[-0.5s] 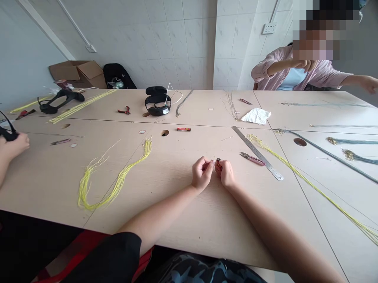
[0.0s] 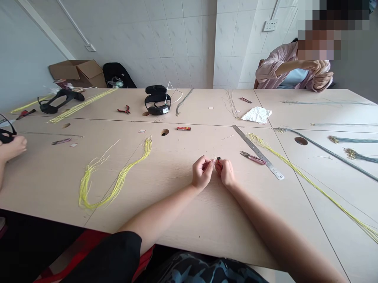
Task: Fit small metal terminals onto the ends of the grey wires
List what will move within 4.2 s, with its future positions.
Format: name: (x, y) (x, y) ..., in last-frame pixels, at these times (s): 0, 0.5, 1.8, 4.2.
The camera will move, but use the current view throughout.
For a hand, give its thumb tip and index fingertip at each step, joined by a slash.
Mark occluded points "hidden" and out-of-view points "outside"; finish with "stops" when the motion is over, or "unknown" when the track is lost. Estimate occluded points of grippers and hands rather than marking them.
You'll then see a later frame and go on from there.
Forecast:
single thin yellow wire with metal tip: (213, 161) (214, 160) (210, 159) (266, 137)
left hand: (214, 160)/(210, 169) (215, 160)/(209, 169) (211, 158)/(205, 167) (212, 160)/(210, 156)
right hand: (218, 158)/(222, 170) (216, 157)/(215, 160) (217, 157)/(213, 157) (265, 135)/(264, 138)

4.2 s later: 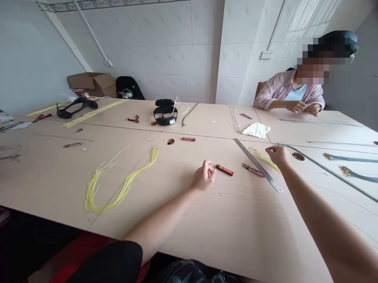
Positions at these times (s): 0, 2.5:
left hand: (215, 170)/(213, 166) (145, 147)/(147, 147)
right hand: (264, 149)/(264, 152) (226, 198)/(226, 207)

